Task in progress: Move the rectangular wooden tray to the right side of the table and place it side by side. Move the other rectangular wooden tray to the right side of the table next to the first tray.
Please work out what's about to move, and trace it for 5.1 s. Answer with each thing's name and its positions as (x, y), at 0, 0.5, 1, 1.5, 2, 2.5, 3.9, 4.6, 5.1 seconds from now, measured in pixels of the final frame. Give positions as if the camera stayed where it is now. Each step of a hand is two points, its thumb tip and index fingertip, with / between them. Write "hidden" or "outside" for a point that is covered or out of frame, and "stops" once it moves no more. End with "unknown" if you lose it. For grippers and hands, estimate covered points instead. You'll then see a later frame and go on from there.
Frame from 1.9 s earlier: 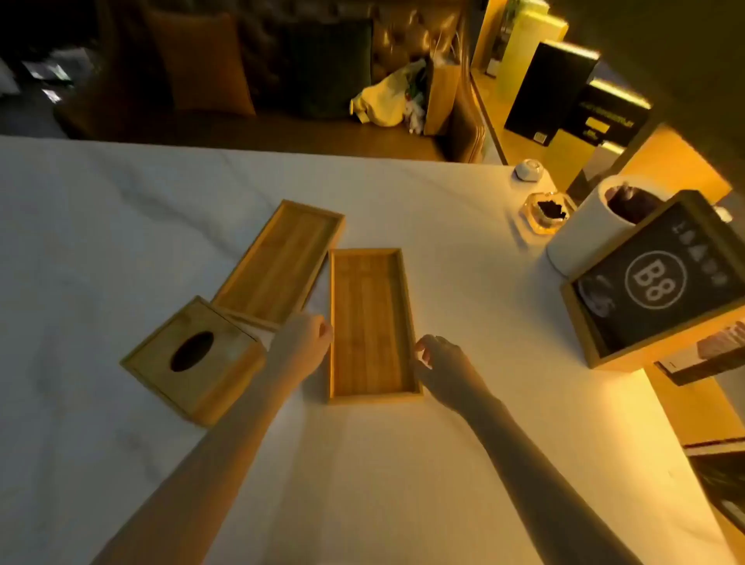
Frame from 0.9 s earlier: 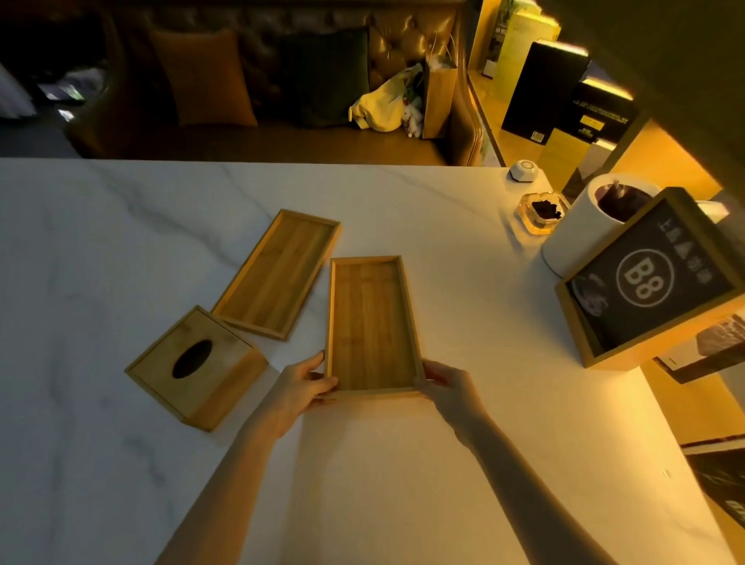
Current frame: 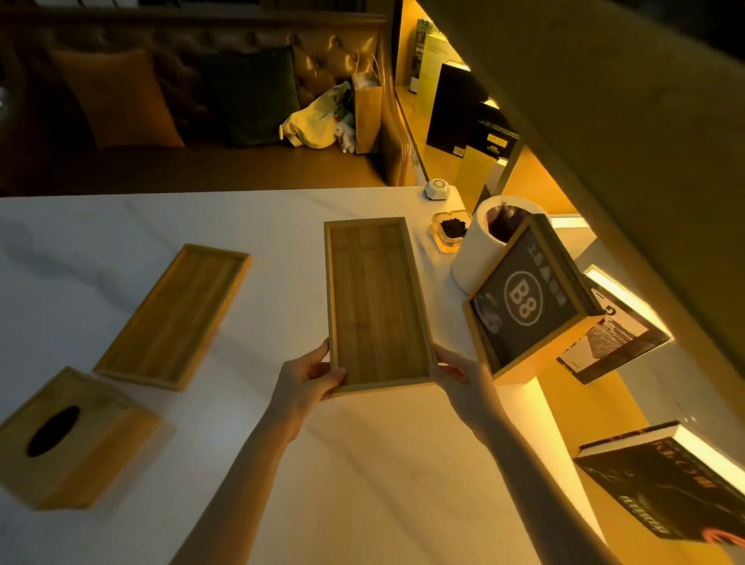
rectangular wooden tray: (376, 302) (424, 306) (424, 313) (425, 318) (424, 319) (426, 319) stops
left hand: (341, 369)/(335, 340) (392, 357)/(385, 333) (393, 357)/(384, 335) (395, 365)/(386, 344) (393, 369)/(382, 344) (399, 405)/(390, 365) (429, 389)/(409, 364) (302, 340)/(292, 357) (137, 317)/(142, 307)
right hand: (432, 363)/(421, 345) (474, 363)/(471, 349) (468, 366)/(467, 353) (472, 373)/(469, 358) (463, 383)/(469, 359) (435, 420)/(445, 384) (458, 413)/(463, 384) (362, 337)/(374, 350) (208, 342)/(221, 341)

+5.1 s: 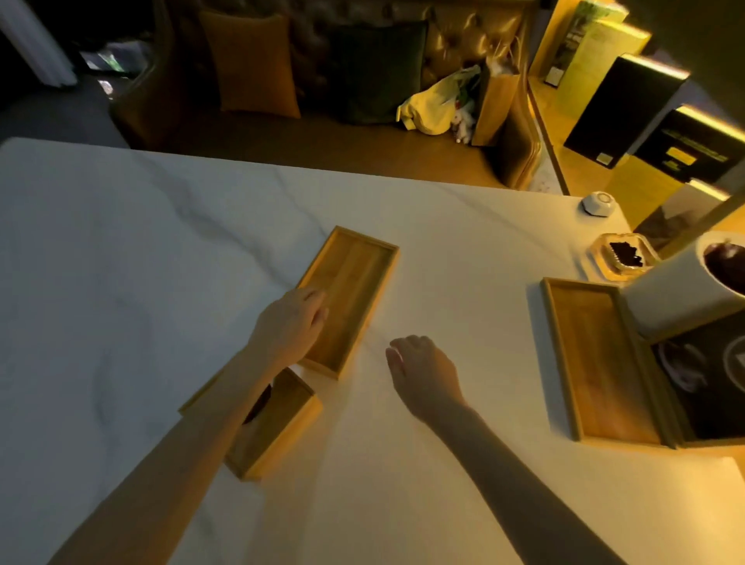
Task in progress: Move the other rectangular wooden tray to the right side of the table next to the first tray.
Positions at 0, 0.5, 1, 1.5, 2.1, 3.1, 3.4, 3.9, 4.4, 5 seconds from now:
rectangular wooden tray: (342, 298) (338, 299) (341, 292) (381, 294) (498, 313) (511, 339) (507, 339) (508, 343) (515, 344) (515, 346)
left hand: (326, 305)/(324, 294) (295, 319)/(292, 309) (293, 307)/(301, 304) (335, 315)/(341, 297) (448, 354)/(455, 328) (472, 373)/(470, 350) (467, 376)/(460, 351) (464, 387)/(457, 359) (480, 416)/(465, 387) (489, 451)/(473, 403)
right hand: (391, 345)/(393, 343) (330, 367)/(353, 343) (358, 351)/(358, 332) (425, 358)/(426, 337) (554, 409)/(553, 378) (562, 416)/(556, 394) (555, 418)/(556, 397) (558, 417)/(557, 398) (564, 459)/(562, 421) (550, 466)/(553, 425)

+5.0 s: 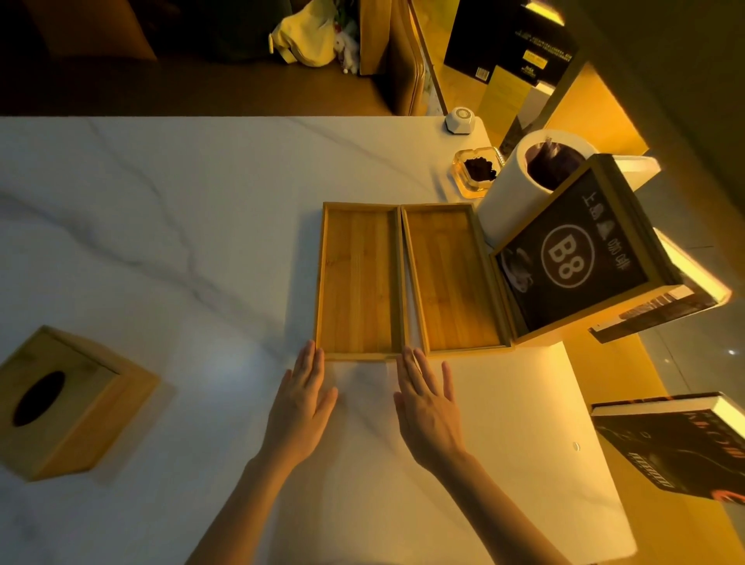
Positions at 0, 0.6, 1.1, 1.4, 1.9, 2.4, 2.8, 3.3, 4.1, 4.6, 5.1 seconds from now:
left hand: (337, 385)/(316, 344) (350, 396)/(330, 349) (355, 386)/(336, 346) (363, 387)/(352, 349) (442, 386)/(433, 339) (437, 384)/(431, 341) (432, 385)/(431, 342) (433, 386)/(432, 342) (342, 325)/(323, 297) (333, 335)/(324, 299) (344, 332)/(326, 298)
right hand: (393, 386)/(397, 348) (408, 386)/(410, 349) (410, 385)/(414, 348) (413, 381)/(415, 345) (451, 380)/(468, 342) (448, 377)/(466, 339) (450, 375)/(467, 338) (452, 377)/(470, 340) (407, 331)/(413, 296) (404, 335)/(413, 299) (403, 340)/(411, 301)

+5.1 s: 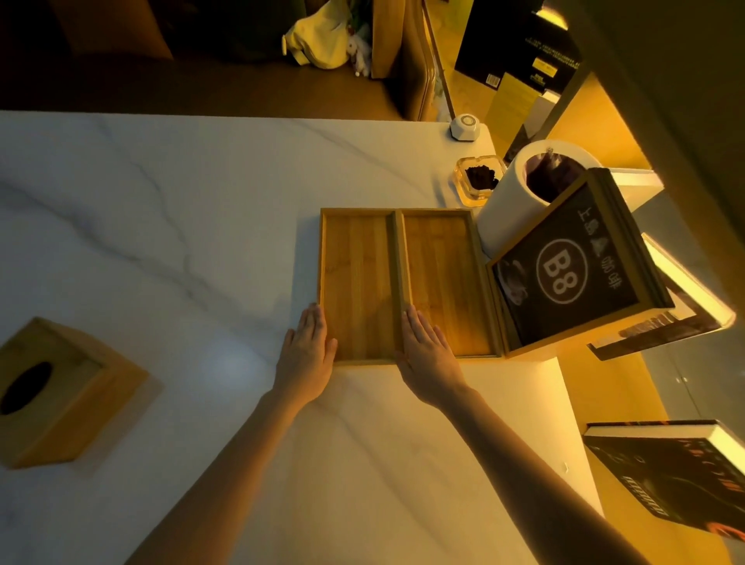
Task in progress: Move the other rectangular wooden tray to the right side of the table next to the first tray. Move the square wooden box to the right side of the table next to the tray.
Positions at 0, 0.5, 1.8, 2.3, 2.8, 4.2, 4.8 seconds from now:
square wooden tissue box: (47, 393) (47, 393) (108, 345) (295, 329) (481, 397) (510, 427) (512, 430)
left hand: (333, 337)/(317, 302) (152, 341)/(159, 348) outside/(17, 388) (220, 346)/(229, 334) (450, 401)/(435, 400) (499, 464)/(479, 389) (511, 490)/(490, 405)
right hand: (392, 348)/(402, 309) (262, 321)/(270, 326) (96, 362)/(132, 339) (322, 361)/(343, 335) (535, 439)/(551, 417) (549, 471)/(582, 451) (530, 483)/(580, 453)

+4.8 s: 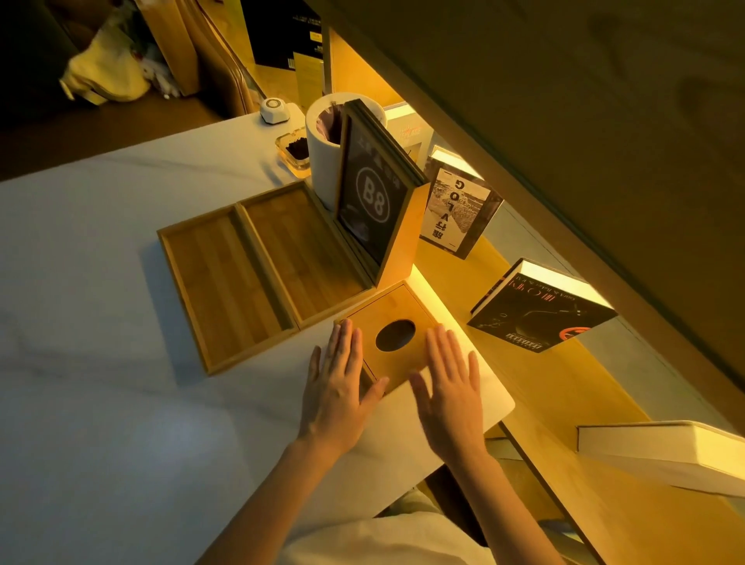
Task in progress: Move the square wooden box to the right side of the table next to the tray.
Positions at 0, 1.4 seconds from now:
square wooden tissue box: (393, 338) (420, 297)
left hand: (387, 376)/(357, 323) (412, 329)/(385, 279)
right hand: (407, 366)/(433, 324) (420, 327)/(448, 290)

